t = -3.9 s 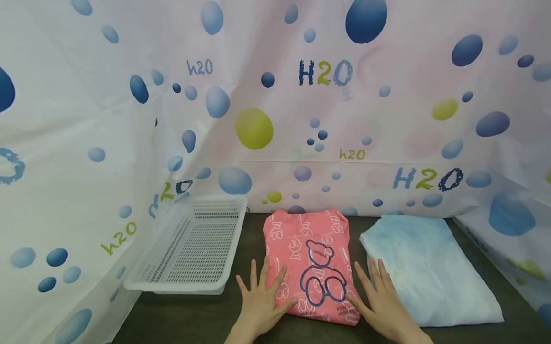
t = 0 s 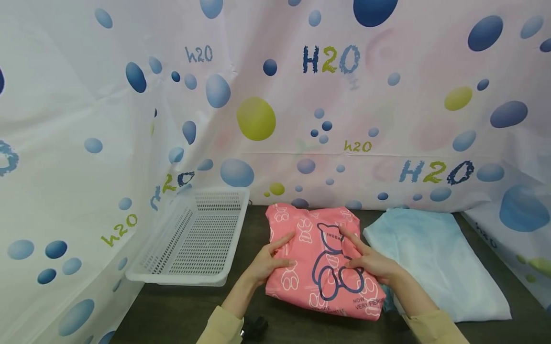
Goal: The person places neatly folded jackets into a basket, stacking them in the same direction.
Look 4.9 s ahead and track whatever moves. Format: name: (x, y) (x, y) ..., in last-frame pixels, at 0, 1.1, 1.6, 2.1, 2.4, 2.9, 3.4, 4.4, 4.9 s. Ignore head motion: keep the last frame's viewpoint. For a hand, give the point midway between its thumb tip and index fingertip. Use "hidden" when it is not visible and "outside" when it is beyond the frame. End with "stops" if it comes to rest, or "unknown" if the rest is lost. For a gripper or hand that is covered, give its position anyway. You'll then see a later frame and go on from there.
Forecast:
folded pink jacket with bear print: (320, 260) (289, 237) (246, 226) (212, 219) (197, 221) (191, 231) (188, 234) (194, 236) (194, 236)
left hand: (294, 247) (258, 227) (215, 216) (179, 210) (168, 210) (165, 218) (167, 220) (180, 236) (179, 238)
right hand: (342, 245) (314, 219) (274, 207) (236, 198) (222, 201) (216, 209) (215, 216) (213, 227) (212, 230)

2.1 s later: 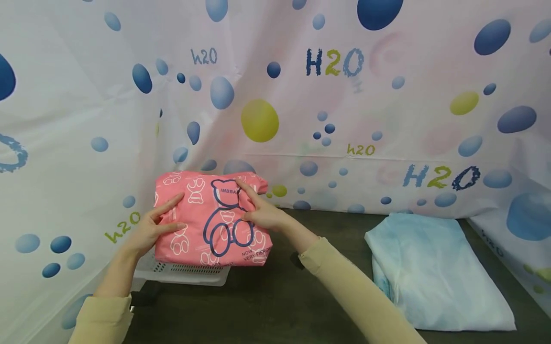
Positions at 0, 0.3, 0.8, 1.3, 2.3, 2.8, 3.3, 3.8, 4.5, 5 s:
folded pink jacket with bear print: (213, 219) (198, 220) (192, 230) (189, 233) (195, 235) stops
left hand: (181, 209) (171, 209) (168, 217) (170, 219) (182, 235) (181, 237) (182, 238) (179, 237) (195, 221) (218, 219)
right hand: (237, 199) (224, 201) (218, 209) (216, 216) (214, 227) (213, 230) (213, 230) (213, 228) (225, 226) (251, 225)

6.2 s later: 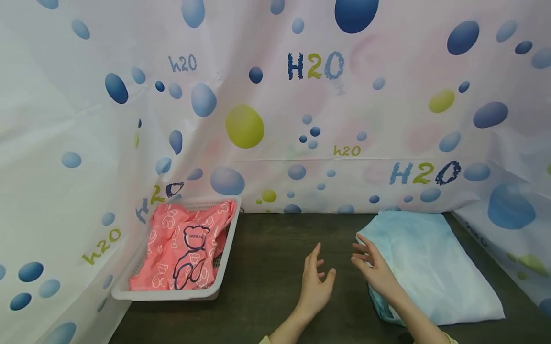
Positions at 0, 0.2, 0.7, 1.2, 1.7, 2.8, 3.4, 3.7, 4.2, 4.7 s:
folded light blue and white jacket: (426, 269) (426, 269) (426, 269) (426, 269) (426, 269) (426, 273) (428, 273) (431, 271) (429, 264) (422, 255)
left hand: (327, 256) (341, 257) (365, 261) (383, 262) (393, 267) (399, 279) (403, 276) (406, 274) (404, 268) (397, 259)
right hand: (355, 245) (371, 244) (427, 249) (464, 256) unknown

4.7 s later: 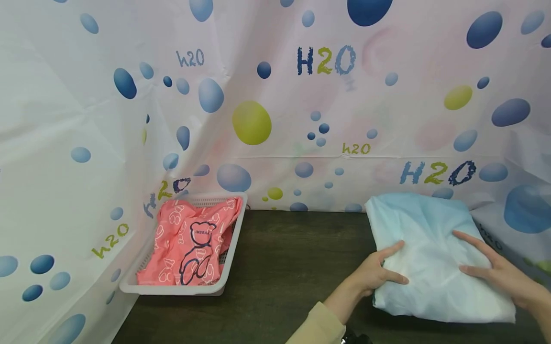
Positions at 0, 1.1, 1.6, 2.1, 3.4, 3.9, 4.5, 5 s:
folded light blue and white jacket: (433, 258) (364, 238) (321, 227) (275, 224) (189, 236) (189, 238) (192, 239) (193, 239)
left hand: (407, 261) (338, 245) (296, 237) (250, 228) (165, 241) (168, 248) (171, 255) (171, 251)
right hand: (457, 245) (394, 228) (353, 218) (305, 210) (214, 230) (212, 238) (210, 244) (208, 241)

